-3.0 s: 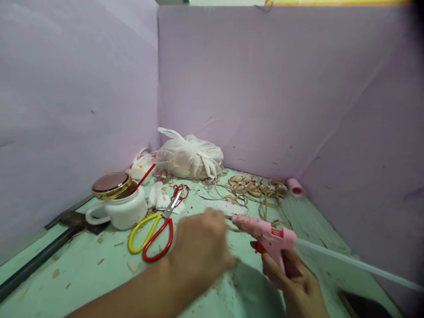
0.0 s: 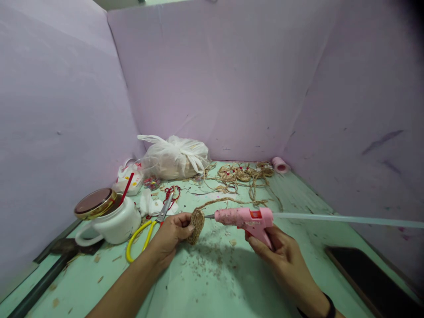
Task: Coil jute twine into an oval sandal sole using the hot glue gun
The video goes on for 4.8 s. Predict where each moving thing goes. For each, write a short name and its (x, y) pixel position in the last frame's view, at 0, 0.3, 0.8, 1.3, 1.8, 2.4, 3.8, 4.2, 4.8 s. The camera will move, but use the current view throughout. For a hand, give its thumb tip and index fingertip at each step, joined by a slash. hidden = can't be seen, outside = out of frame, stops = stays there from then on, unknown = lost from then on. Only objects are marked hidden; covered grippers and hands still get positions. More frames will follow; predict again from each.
coiled jute twine sole: (195, 226) (195, 226) (196, 227) (195, 226) (193, 223) (199, 230) (199, 234) (200, 236) (187, 216)
left hand: (201, 229)/(201, 222) (201, 229)/(200, 222) (201, 228)/(200, 221) (202, 228)/(200, 221) (199, 223)/(197, 218) (199, 231)/(198, 223) (204, 232)/(203, 224) (207, 234)/(206, 226) (194, 217)/(190, 205)
right hand: (248, 236)/(246, 234) (247, 237)/(247, 236) (248, 238)/(247, 237) (248, 238)/(251, 244) (246, 238)/(249, 243) (262, 217)/(264, 223) (217, 234)/(206, 231) (215, 238)/(205, 242) (214, 239)/(195, 215)

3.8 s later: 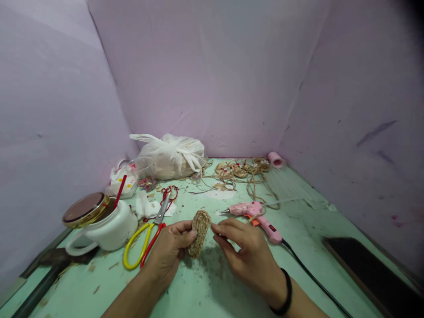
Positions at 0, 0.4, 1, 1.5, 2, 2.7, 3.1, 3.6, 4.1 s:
coiled jute twine sole: (199, 233) (200, 235) (188, 216) (150, 187) (226, 272) (218, 265) (224, 278) (231, 270) (226, 268)
left hand: (204, 234)/(203, 225) (208, 235)/(206, 226) (193, 218)/(188, 206) (147, 200)/(148, 185) (219, 262)/(227, 261) (209, 275)/(211, 283) (220, 284)/(224, 281) (227, 268)/(226, 277) (218, 254)/(223, 262)
right hand: (218, 235)/(206, 232) (216, 239)/(206, 243) (215, 240)/(195, 216) (152, 229)/(150, 188) unknown

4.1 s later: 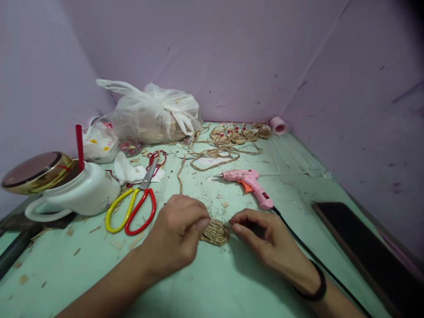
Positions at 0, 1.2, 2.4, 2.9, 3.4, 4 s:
coiled jute twine sole: (215, 232) (211, 211) (192, 246) (188, 236) (197, 246) (198, 244)
left hand: (206, 220)/(212, 227) (205, 229)/(198, 230) (186, 264)/(195, 266) (177, 255)/(188, 255) (178, 249)/(185, 220) (192, 258)/(197, 249)
right hand: (233, 225)/(229, 231) (206, 221)/(203, 213) (203, 239)/(188, 241) (210, 236)/(194, 232) (208, 248)/(202, 232) (207, 247)/(200, 250)

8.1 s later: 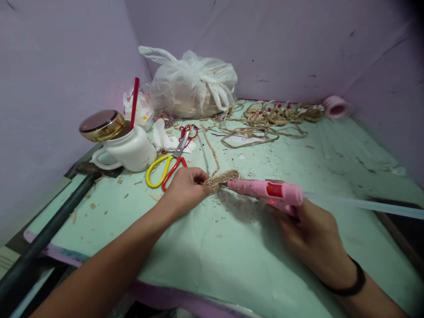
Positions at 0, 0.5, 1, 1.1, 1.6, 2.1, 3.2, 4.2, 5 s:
pink hot glue gun: (272, 194) (271, 194) (279, 190) (303, 179) (292, 165) stops
coiled jute twine sole: (220, 181) (220, 181) (221, 181) (223, 184) (227, 197) stops
left hand: (211, 191)/(210, 190) (211, 189)/(212, 190) (210, 188)/(212, 187) (211, 189)/(212, 186) (215, 201)/(215, 186) (215, 209)/(220, 200) (214, 209)/(218, 205) (212, 208)/(214, 205) (214, 208)/(213, 206)
right hand: (274, 209)/(279, 216) (273, 208)/(273, 213) (280, 204)/(280, 203) (288, 194)/(294, 199) (273, 181)/(271, 173) (234, 205)/(228, 193) (234, 201)/(227, 192) (233, 205)/(228, 206) (233, 205)/(228, 207)

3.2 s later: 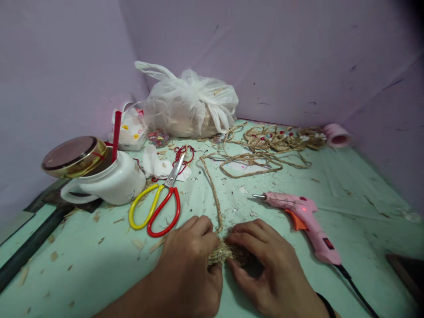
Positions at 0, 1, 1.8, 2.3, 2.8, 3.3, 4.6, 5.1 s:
left hand: (210, 266)/(215, 261) (207, 264)/(210, 265) (210, 264)/(209, 265) (210, 266)/(209, 266) (211, 265)/(209, 267) (210, 268)/(211, 267) (212, 270)/(214, 255) (213, 264)/(212, 270)
right hand: (236, 258)/(227, 247) (234, 262)/(228, 263) (233, 262)/(228, 265) (233, 262)/(228, 265) (234, 263)/(228, 265) (234, 258)/(229, 266) (241, 264)/(234, 250) (238, 256)/(235, 266)

